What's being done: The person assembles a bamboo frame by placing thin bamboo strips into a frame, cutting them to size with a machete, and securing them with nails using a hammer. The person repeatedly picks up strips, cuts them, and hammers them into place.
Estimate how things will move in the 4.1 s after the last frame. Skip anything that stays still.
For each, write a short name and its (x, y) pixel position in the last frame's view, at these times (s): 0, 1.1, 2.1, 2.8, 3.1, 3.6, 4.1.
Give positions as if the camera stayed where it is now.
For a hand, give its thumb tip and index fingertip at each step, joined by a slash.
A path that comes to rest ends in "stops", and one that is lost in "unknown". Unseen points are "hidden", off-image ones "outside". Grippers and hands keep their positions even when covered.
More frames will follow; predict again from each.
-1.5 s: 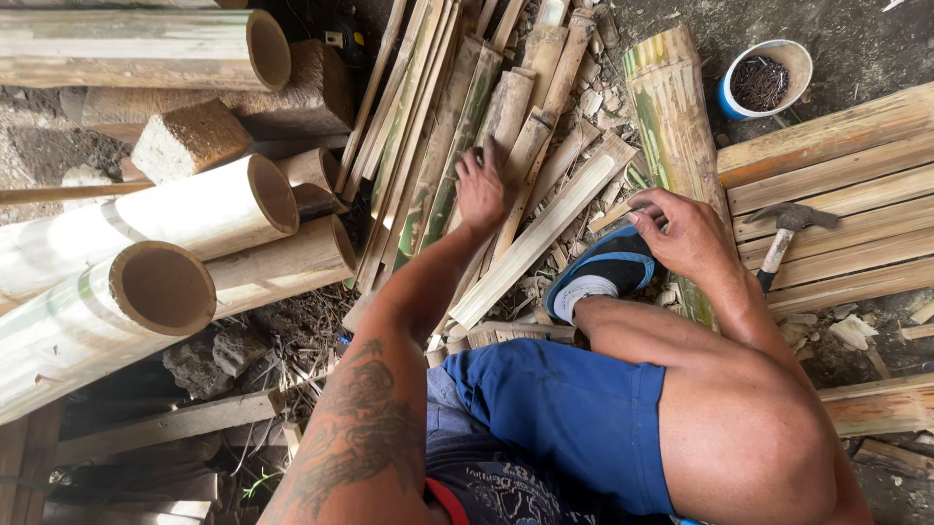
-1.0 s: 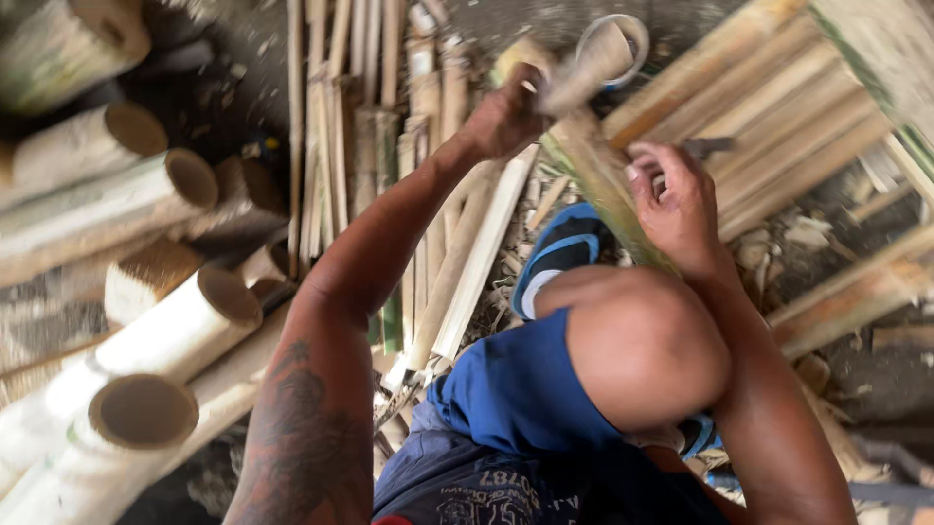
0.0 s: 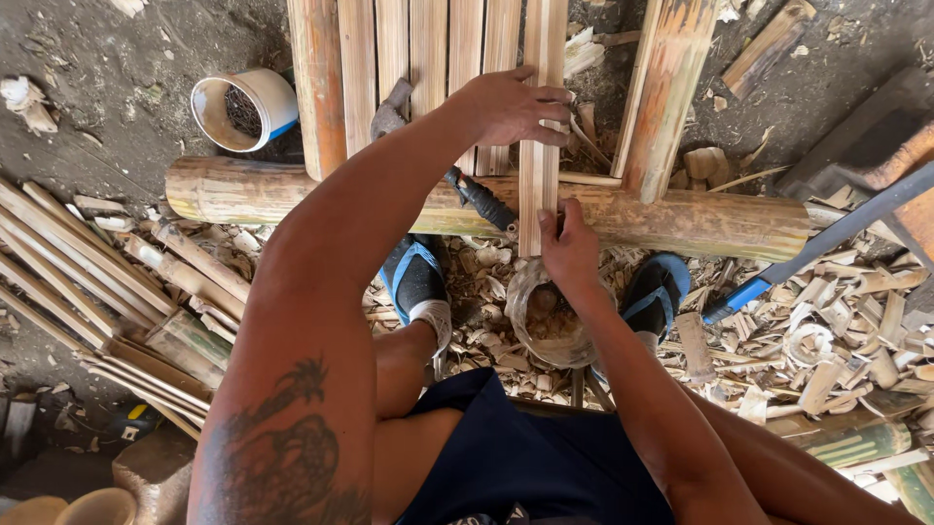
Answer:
pale striped bamboo slat: (541, 117) (531, 123) (532, 125) (579, 90) (719, 128) (807, 136) (813, 152)
blue-handled machete: (825, 244) (825, 244) (825, 244) (825, 244) (825, 244) (890, 251) (920, 184)
left hand: (510, 124)/(567, 144) (507, 129)/(555, 136) (497, 194)/(552, 166) (576, 204)/(623, 151) (769, 202)/(792, 131) (865, 178)/(877, 115) (868, 203)/(877, 138)
right hand: (541, 212)/(556, 205) (526, 215)/(553, 192) (525, 221)/(544, 215) (619, 215)/(631, 211) (852, 231)/(873, 225) (778, 292)/(780, 292) (873, 244)/(911, 234)

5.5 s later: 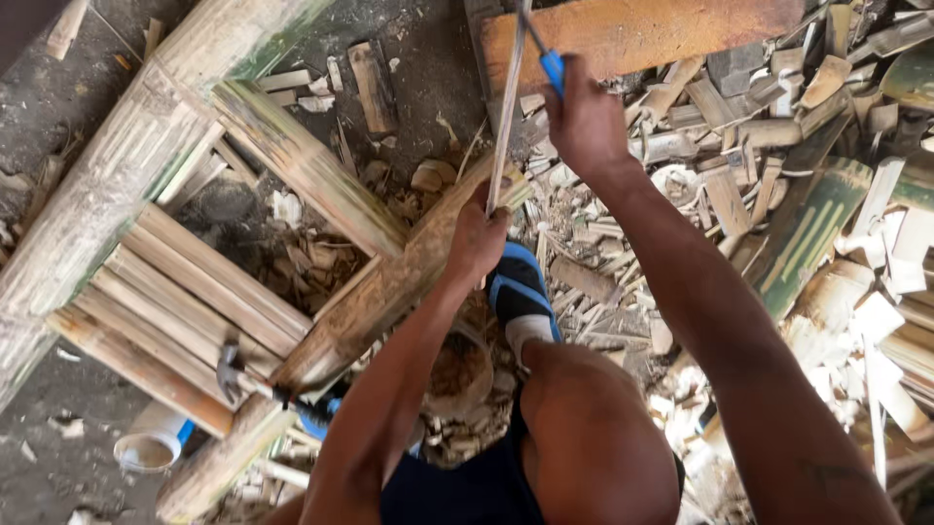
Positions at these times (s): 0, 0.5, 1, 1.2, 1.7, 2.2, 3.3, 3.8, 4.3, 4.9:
pale striped bamboo slat: (506, 109) (504, 123) (499, 169) (529, 152) (502, 181) (471, 173) (230, 326) (231, 334) (233, 335) (202, 356)
claw hammer: (263, 388) (263, 388) (263, 388) (263, 388) (263, 388) (263, 388) (263, 388) (263, 388) (263, 388) (253, 438)
blue-handled machete: (537, 41) (540, 55) (572, 91) (611, 81) (584, 106) (537, 120) (516, 200) stops
left hand: (503, 214)/(499, 182) (494, 236)/(495, 212) (497, 218)/(492, 211) (512, 195)/(518, 193) (504, 207)/(502, 208) (450, 211)/(439, 192) (291, 348)/(252, 322) (299, 340)/(268, 310) (299, 339)/(271, 308) (154, 438)/(156, 431)
right hand: (550, 109)/(567, 83) (546, 127)/(566, 113) (569, 173)/(584, 165) (587, 165)/(600, 156) (576, 168)/(596, 146) (551, 207)/(567, 192) (310, 313)/(308, 300) (318, 333)/(326, 325) (316, 332)/(327, 322) (273, 423)/(263, 399)

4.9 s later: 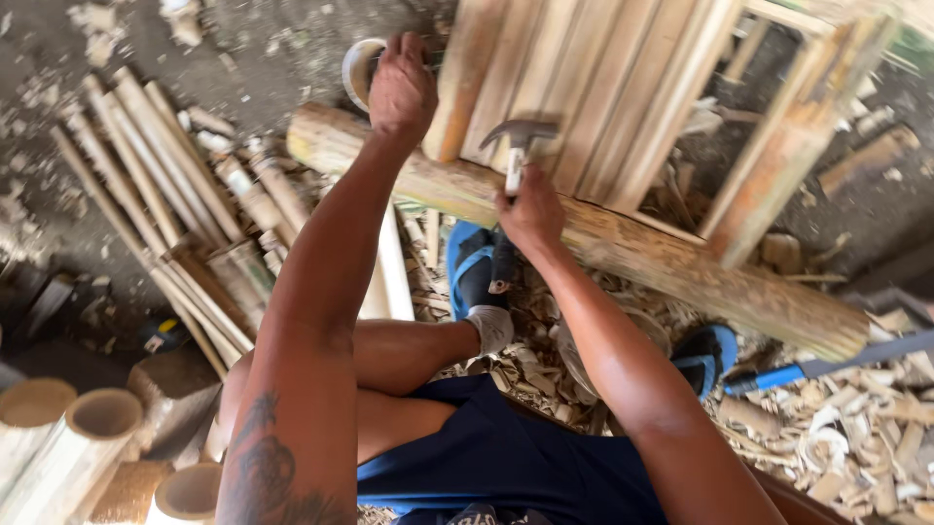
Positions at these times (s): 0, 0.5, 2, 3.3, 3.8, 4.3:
claw hammer: (511, 193) (515, 182) (651, 276) (669, 301) (643, 265) (531, 162)
left hand: (421, 57)/(427, 55) (393, 72)/(399, 59) (598, 218)/(603, 210) (585, 200)/(623, 180) (584, 198)/(624, 175) (443, 102)/(447, 91)
right hand: (498, 191)/(524, 169) (509, 182)/(523, 167) (648, 296)/(657, 290) (649, 292)/(654, 281) (646, 285)/(652, 282) (534, 185)/(543, 185)

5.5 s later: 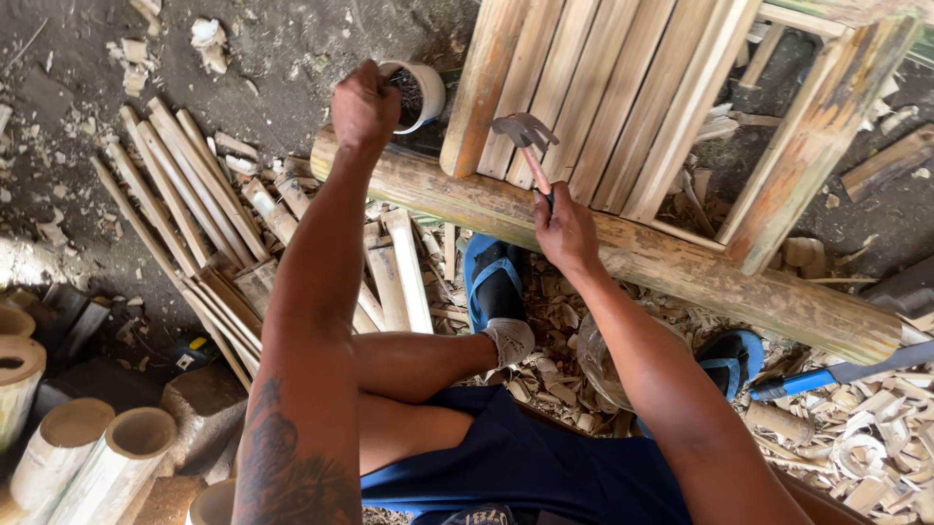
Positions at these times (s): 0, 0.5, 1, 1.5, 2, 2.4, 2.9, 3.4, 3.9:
claw hammer: (540, 178) (680, 150) (793, 75) (781, 62) (882, 74) (789, 54) (837, 100) (694, 143) (625, 247)
left hand: (378, 85)/(383, 78) (625, 52)/(631, 43) (699, 13)/(699, 7) (729, 29)/(704, 8) (701, 150)/(705, 78) (702, 146)/(703, 74) (701, 142)/(705, 67) (605, 119)/(614, 103) (447, 171)/(443, 154)
right hand: (539, 195)/(551, 195) (660, 185)/(658, 184) (780, 105)/(780, 109) (770, 93)/(770, 101) (856, 113)/(836, 108) (779, 82)/(771, 82) (796, 85)/(815, 59) (684, 178)/(698, 172) (557, 252)/(552, 237)

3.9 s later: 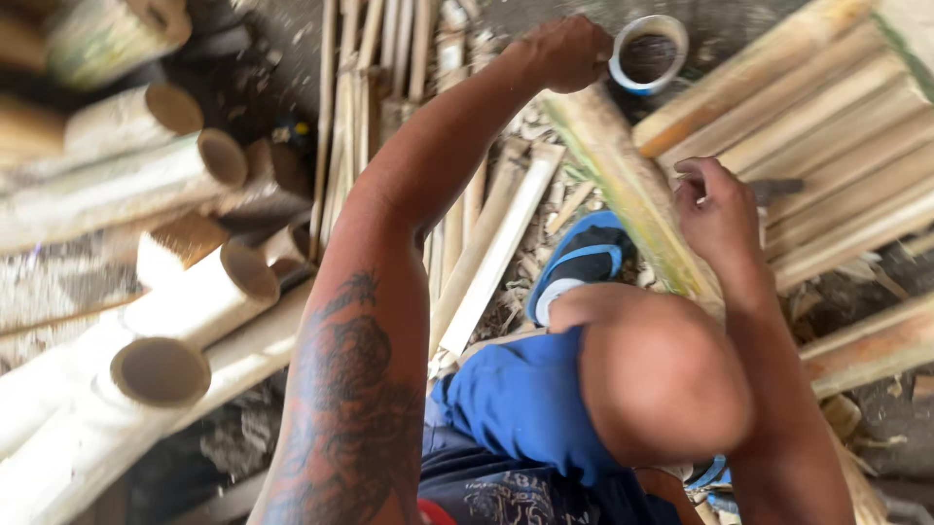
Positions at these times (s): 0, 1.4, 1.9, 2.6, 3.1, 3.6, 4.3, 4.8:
tan bamboo slat: hidden (665, 16) (790, 210) (757, 223) (765, 225) (776, 222) (774, 228) (771, 228)
claw hammer: (762, 194) (740, 190) stops
clear plastic container: (651, 342) (651, 342) (651, 342) (651, 342) (618, 359) (596, 367) stops
left hand: (602, 76)/(604, 60) (742, 143)/(746, 138) (764, 207)/(785, 236) (691, 229)/(682, 214) (617, 330)/(632, 320) (732, 235)/(769, 257) (717, 245)/(768, 257) (711, 249)/(761, 257)
right hand: (683, 183)/(685, 167) (746, 193)/(786, 161) (735, 276)/(747, 273) (697, 278)/(694, 282) (709, 280)/(720, 279) (718, 280)/(720, 286) (721, 278)/(736, 283) (717, 279)/(737, 278)

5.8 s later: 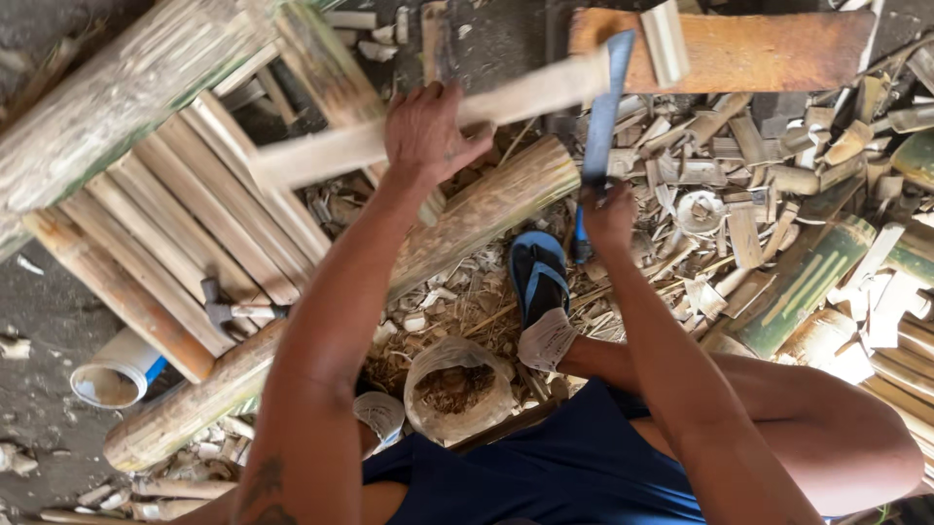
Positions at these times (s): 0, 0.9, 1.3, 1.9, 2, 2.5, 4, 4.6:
tan bamboo slat: (430, 122) (532, 115) (541, 105) (607, 79) (607, 84) (595, 78) (352, 161) (319, 198)
blue-handled machete: (600, 143) (591, 80) (596, 77) (621, 35) (663, 18) (676, 4) (530, 166) (530, 166)
left hand: (488, 135)/(451, 96) (591, 108)/(543, 68) (567, 114)/(534, 79) (575, 169)/(565, 146) (576, 165)/(570, 130) (546, 182)/(543, 145) (367, 202)/(353, 193) (347, 251)/(316, 205)
right hand: (582, 192)/(610, 177) (609, 144)/(618, 122) (606, 140)/(619, 124) (633, 89)/(652, 73) (658, 72)/(677, 56) (657, 70)/(671, 57) (404, 235)/(404, 221) (365, 244)/(364, 224)

